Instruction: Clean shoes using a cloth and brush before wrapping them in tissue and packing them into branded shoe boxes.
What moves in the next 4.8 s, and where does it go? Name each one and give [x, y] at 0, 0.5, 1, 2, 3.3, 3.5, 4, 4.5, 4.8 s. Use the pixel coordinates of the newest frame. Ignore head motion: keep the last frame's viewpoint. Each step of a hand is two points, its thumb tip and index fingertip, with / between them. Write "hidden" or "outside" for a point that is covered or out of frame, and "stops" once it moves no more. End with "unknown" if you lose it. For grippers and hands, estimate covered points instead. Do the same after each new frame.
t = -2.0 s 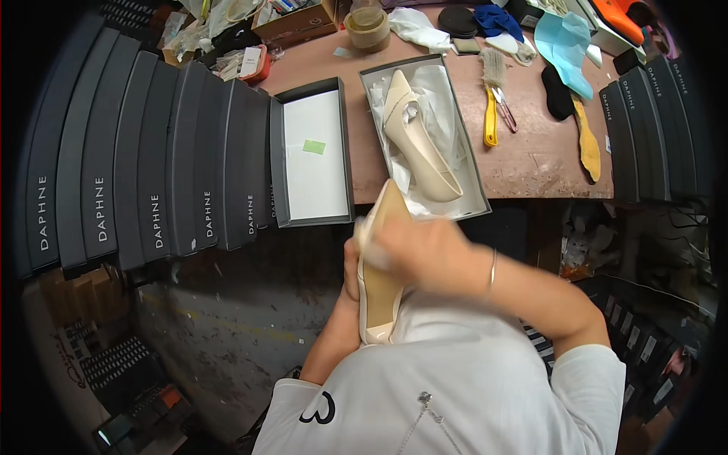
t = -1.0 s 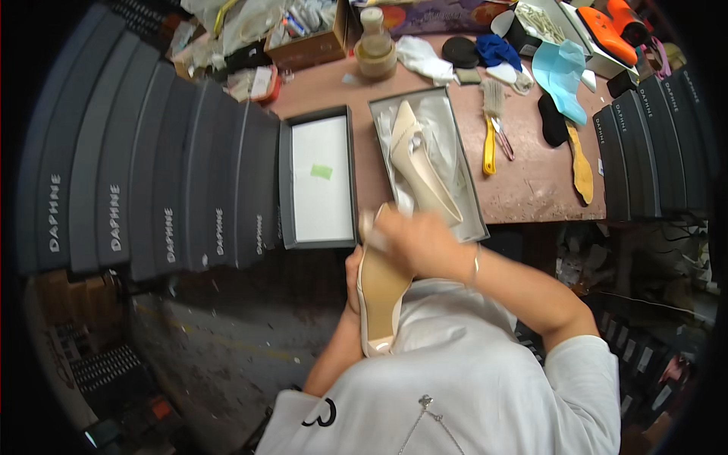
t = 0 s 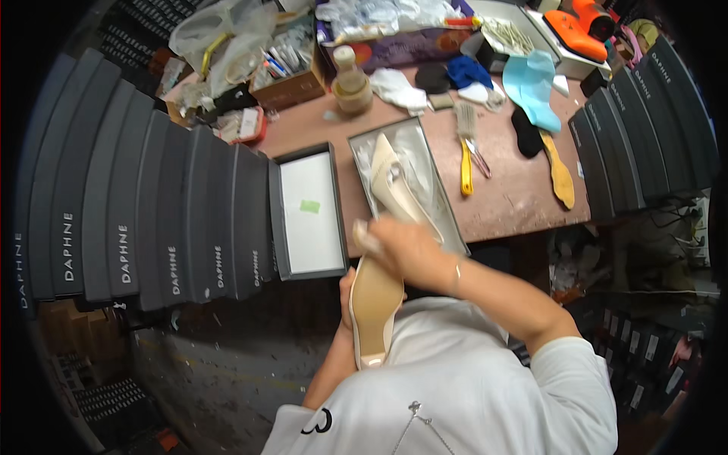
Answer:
cream high-heeled shoe: [374, 300] [317, 187] [293, 214] stops
cream high-heeled shoe: [398, 191] [389, 176] [371, 235] [382, 289] [381, 287] [378, 303] [384, 293] stops
small cream cleaning cloth: [365, 237] [393, 207] [424, 266] [362, 311] [361, 321] [353, 282] [380, 234] [396, 239] [389, 243]
left hand: [341, 263]/[387, 259] [319, 188]/[289, 162] [318, 205]/[370, 169] [347, 258]/[397, 251] [350, 252]/[398, 248] [349, 254]/[392, 243] [361, 240]/[395, 230] [355, 245]/[395, 240] [351, 244]/[390, 238]
right hand: [367, 271]/[369, 266] [390, 215]/[397, 209] [425, 254]/[409, 246] [380, 289]/[383, 283] [384, 299]/[384, 287] [375, 282]/[377, 269] [388, 271]/[386, 256] [396, 286]/[398, 276] [393, 274]/[395, 261]

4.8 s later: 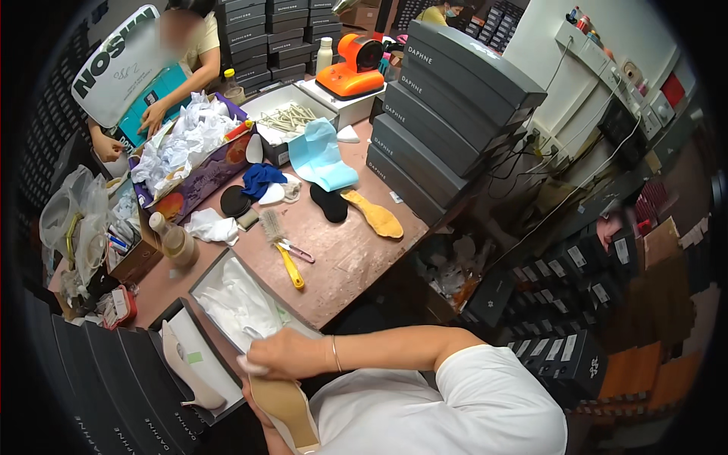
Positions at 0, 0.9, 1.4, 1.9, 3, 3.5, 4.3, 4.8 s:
cream high-heeled shoe: [185, 370] [185, 370] [185, 370] [185, 370] [185, 370] [185, 370] [202, 356] [201, 354]
cream high-heeled shoe: [282, 406] [282, 401] [281, 401] [293, 411] [269, 374] [210, 351] [247, 314] [241, 311]
small cream cleaning cloth: [251, 365] [285, 419] [285, 407] [253, 386] [247, 274] [239, 237] stops
left hand: [233, 378]/[258, 358] [242, 382]/[270, 358] [241, 376]/[274, 352] [237, 381]/[267, 357] [220, 350]/[252, 325] [163, 333]/[181, 299] [206, 375]/[194, 350] [208, 373]/[192, 355]
right hand: [269, 387]/[265, 376] [288, 410]/[281, 403] [304, 412]/[305, 408] [272, 401]/[269, 393] [234, 272]/[236, 275] [247, 274]/[235, 239] [272, 306]/[258, 317] [265, 338]/[256, 327]

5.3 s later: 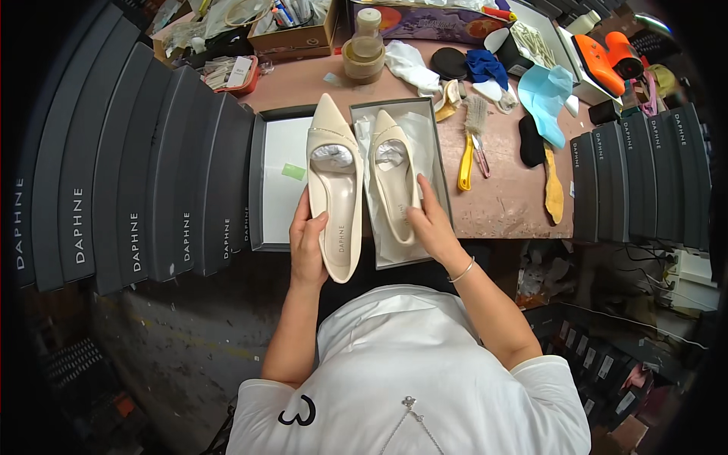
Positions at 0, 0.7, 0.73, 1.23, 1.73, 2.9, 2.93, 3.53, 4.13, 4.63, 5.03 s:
cream high-heeled shoe: [336, 189] [336, 200] [336, 202] [331, 216] [363, 225] [278, 142] stops
cream high-heeled shoe: [394, 176] [405, 194] [404, 195] [451, 193] [433, 206] [503, 181] [501, 179] [470, 241] [463, 200] hidden hidden
white tissue shoe bag: [419, 154] [419, 154] [419, 154] [419, 154] [419, 154] [404, 147] [404, 124] [464, 152] [432, 166] [462, 169] [437, 148]
left hand: [322, 214]/[319, 180] [341, 247]/[317, 200] [342, 246]/[318, 200] [334, 231]/[352, 226] [367, 225]/[391, 228] [384, 73]/[379, 80] [377, 47]/[371, 61] [414, 137]/[425, 113] [396, 144]/[413, 120] [474, 249]/[513, 238] [445, 248]/[484, 239]
right hand: [412, 212]/[422, 180] [419, 265]/[432, 211] [419, 264]/[432, 211] [446, 240]/[421, 234] [441, 224]/[407, 246] [486, 232]/[505, 214] [485, 232]/[502, 217] [491, 298]/[492, 253] [501, 230]/[471, 195] [487, 241]/[464, 187] [422, 227]/[430, 185]

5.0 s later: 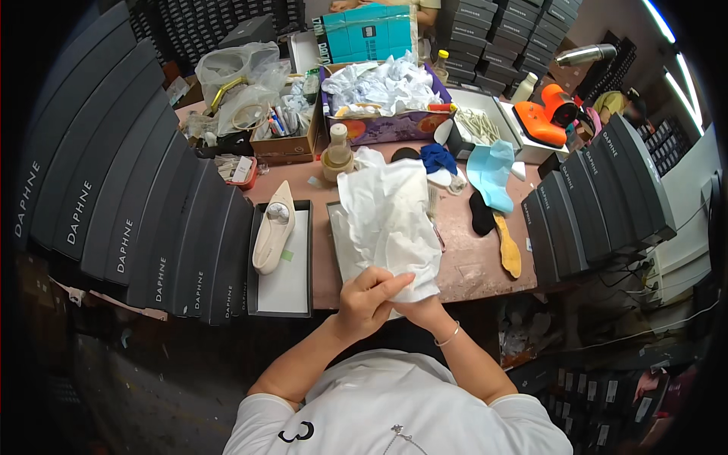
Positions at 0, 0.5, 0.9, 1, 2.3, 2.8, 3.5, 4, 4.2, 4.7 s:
white tissue shoe bag: [389, 230] [411, 243] [275, 235] [319, 239] [487, 283] [474, 298] [429, 323] [377, 286] [374, 289] [371, 299]
white tissue shoe bag: [342, 245] [342, 245] [342, 245] [344, 243] [358, 228] [358, 228] [360, 227] [370, 220] [373, 225] [366, 237]
left hand: [397, 298]/[420, 283] [411, 368]/[423, 337] [276, 288]/[254, 267] [318, 297]/[289, 276] [360, 270]/[387, 256] [364, 280]/[383, 258] [382, 266]/[383, 261] [385, 256]/[384, 254] [385, 268]/[384, 265] [345, 217]/[345, 207]
right hand: [386, 293]/[390, 261] [412, 275]/[401, 253] [357, 313]/[346, 285] [395, 300]/[376, 301] [488, 312]/[475, 291] [476, 327]/[469, 305] [453, 347]/[432, 327] [367, 286]/[376, 263] [364, 299]/[374, 275] [382, 283]/[397, 250]

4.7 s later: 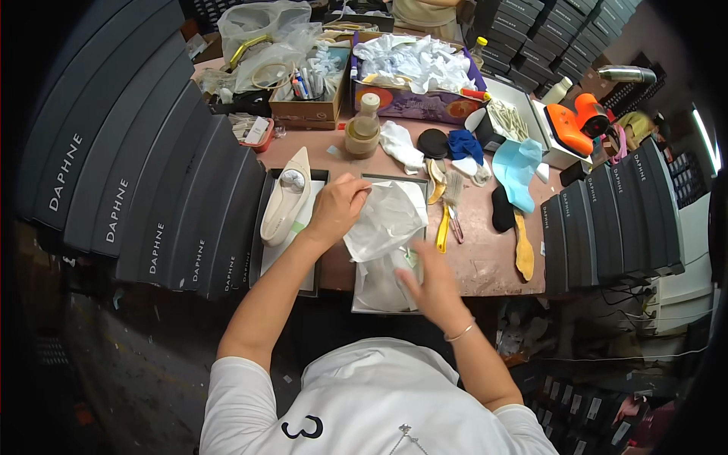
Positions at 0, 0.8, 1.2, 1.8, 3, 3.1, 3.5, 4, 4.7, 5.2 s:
cream high-heeled shoe: [286, 198] [291, 199] [476, 291] [431, 252] hidden hidden hidden hidden hidden hidden
white tissue shoe bag: [387, 218] [354, 292] [415, 182] [404, 199] [435, 245] [439, 229] [402, 238] [404, 241] hidden hidden
grey Daphne shoe box lid: [290, 232] [290, 232] [290, 232] [290, 232] [290, 232] [290, 232] [290, 232] [298, 220] [374, 235] [632, 188]
grey shoe box base: [388, 246] [388, 246] [388, 246] [388, 246] [388, 246] [388, 246] [388, 246] [388, 246] [375, 249] [636, 207]
left hand: [366, 194]/[367, 183] [335, 290]/[344, 276] [382, 164]/[377, 146] [401, 235]/[404, 217] [398, 213]/[376, 179] [412, 218]/[401, 194] [329, 266]/[320, 247] [315, 265]/[310, 250] [344, 240]/[349, 243] [598, 266]/[594, 201]
right hand: [398, 271]/[418, 236] [298, 230]/[308, 216] [547, 349]/[502, 297] [497, 264]/[456, 254] [444, 282]/[433, 250] [431, 256]/[436, 230] [405, 230]/[426, 193] [410, 233]/[422, 205] [404, 248]/[413, 235] [580, 320]/[585, 279]

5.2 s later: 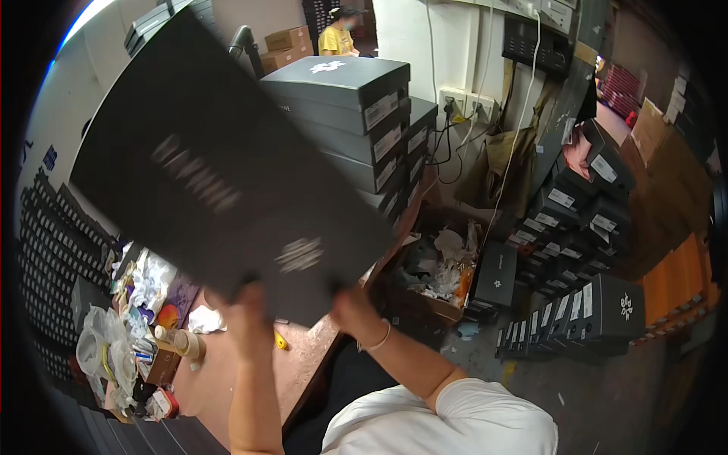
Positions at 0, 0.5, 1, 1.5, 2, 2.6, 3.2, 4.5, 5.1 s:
grey Daphne shoe box lid: [227, 182] [411, 43] [420, 88] [420, 88] hidden hidden hidden hidden hidden
grey shoe box base: [233, 193] [423, 55] [420, 108] [420, 108] hidden hidden hidden hidden hidden
grey Daphne shoe box lid: hidden hidden hidden hidden hidden hidden [186, 408] [211, 409] [212, 428]
grey shoe box base: hidden hidden hidden hidden hidden hidden [229, 423] [226, 399] [226, 399]
teal high-heeled shoe: hidden hidden hidden hidden hidden hidden hidden [233, 381] [250, 365]
left hand: [239, 296]/[215, 251] [295, 278]/[305, 238] outside unknown
right hand: [342, 291]/[323, 251] [444, 66]/[484, 51] [434, 143]/[426, 144] [268, 368]/[262, 359] outside/[203, 447] unknown

